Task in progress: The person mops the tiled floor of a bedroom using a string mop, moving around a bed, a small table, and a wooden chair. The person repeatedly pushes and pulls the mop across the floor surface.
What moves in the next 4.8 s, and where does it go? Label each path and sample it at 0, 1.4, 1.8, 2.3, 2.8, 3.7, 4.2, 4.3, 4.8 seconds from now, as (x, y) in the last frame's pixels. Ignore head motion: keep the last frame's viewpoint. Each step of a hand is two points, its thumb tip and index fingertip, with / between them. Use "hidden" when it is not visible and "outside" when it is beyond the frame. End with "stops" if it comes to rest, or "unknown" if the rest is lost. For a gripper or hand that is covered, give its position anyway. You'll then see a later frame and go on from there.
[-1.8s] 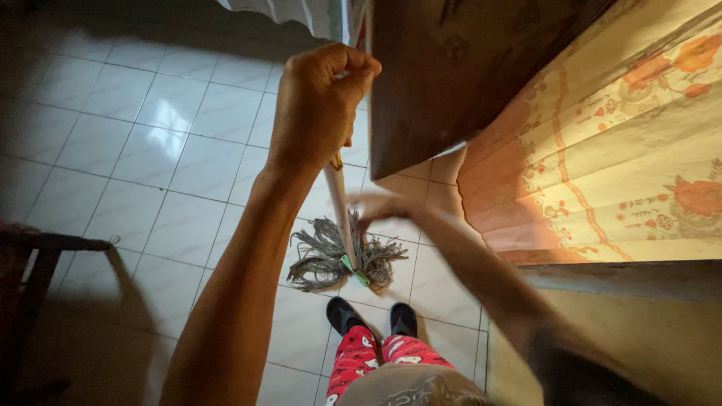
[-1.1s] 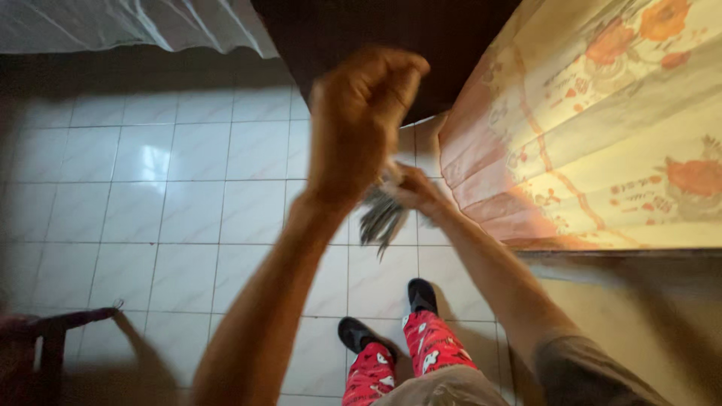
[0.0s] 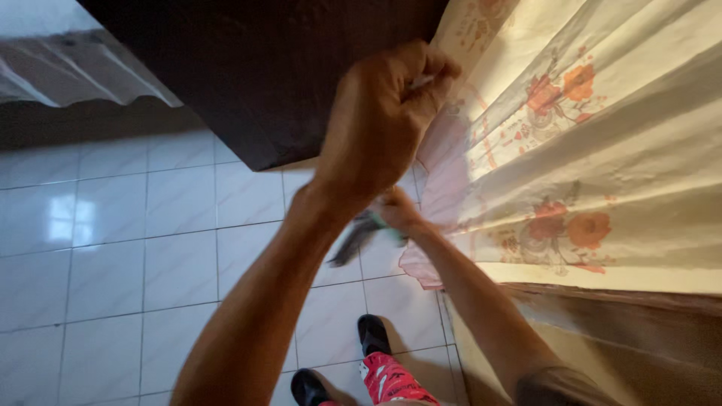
string mop with pale handle and green clamp: (380, 221) (365, 215) (333, 218) (249, 280) (445, 164) (298, 188) (350, 173) (350, 170) (316, 160)
left hand: (439, 87)/(450, 87) (359, 141)/(367, 130) (254, 126)/(265, 122) (273, 147)/(283, 140) (452, 98)/(459, 89) (383, 41)/(393, 41) (358, 68)/(374, 61) (357, 63)/(372, 57) (350, 48)/(361, 50)
right hand: (368, 206)/(367, 203) (357, 200)/(352, 194) (293, 216)/(292, 209) (253, 260)/(249, 253) (407, 172)/(408, 165) (291, 181)/(290, 175) (361, 180)/(367, 165) (357, 181)/(368, 160) (320, 161)/(327, 159)

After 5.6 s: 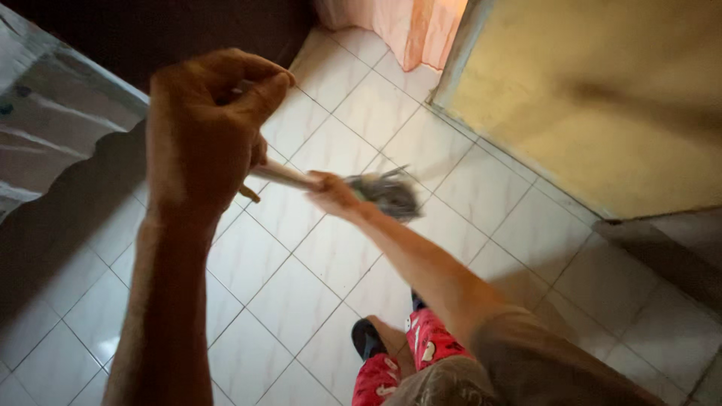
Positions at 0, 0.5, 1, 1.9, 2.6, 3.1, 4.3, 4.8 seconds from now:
string mop with pale handle and green clamp: (359, 189) (329, 186) (427, 187) (591, 281) (622, 280) (713, 351) (177, 327) (147, 236)
left hand: (287, 85)/(290, 85) (304, 49)/(314, 46) (373, 74)/(378, 78) outside outside outside outside/(21, 190) outside
right hand: (314, 194)/(310, 189) (334, 181)/(338, 180) (389, 178)/(391, 174) (553, 262)/(558, 253) (549, 243)/(558, 234) (614, 284)/(623, 281) (193, 310)/(184, 296) (173, 248)/(176, 244)

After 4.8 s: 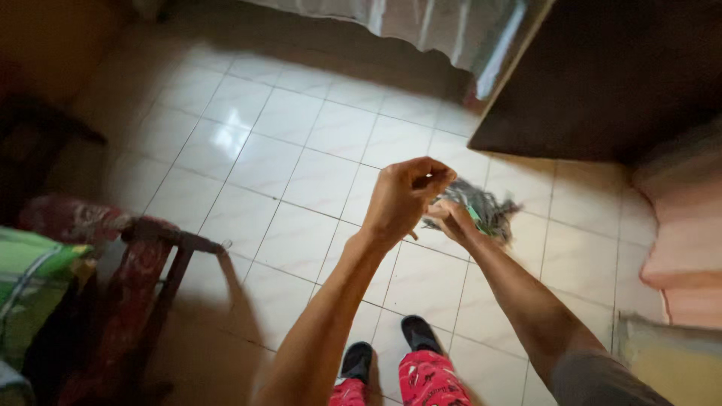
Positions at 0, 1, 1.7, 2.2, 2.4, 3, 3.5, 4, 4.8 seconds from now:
string mop with pale handle and green clamp: (465, 212) (241, 268) (309, 233) (374, 163) (388, 115) (394, 45) (416, 30) (420, 48) (474, 169)
dark brown wooden door with metal knob: (604, 81) (604, 81) (604, 81) (604, 81) (604, 81) (604, 81) outside outside outside
left hand: (448, 173)/(449, 169) (139, 196)/(149, 192) (279, 57)/(288, 58) outside outside outside outside outside outside
right hand: (425, 207)/(424, 206) (270, 244)/(259, 244) (309, 208)/(306, 203) (546, 27)/outside outside outside outside outside outside

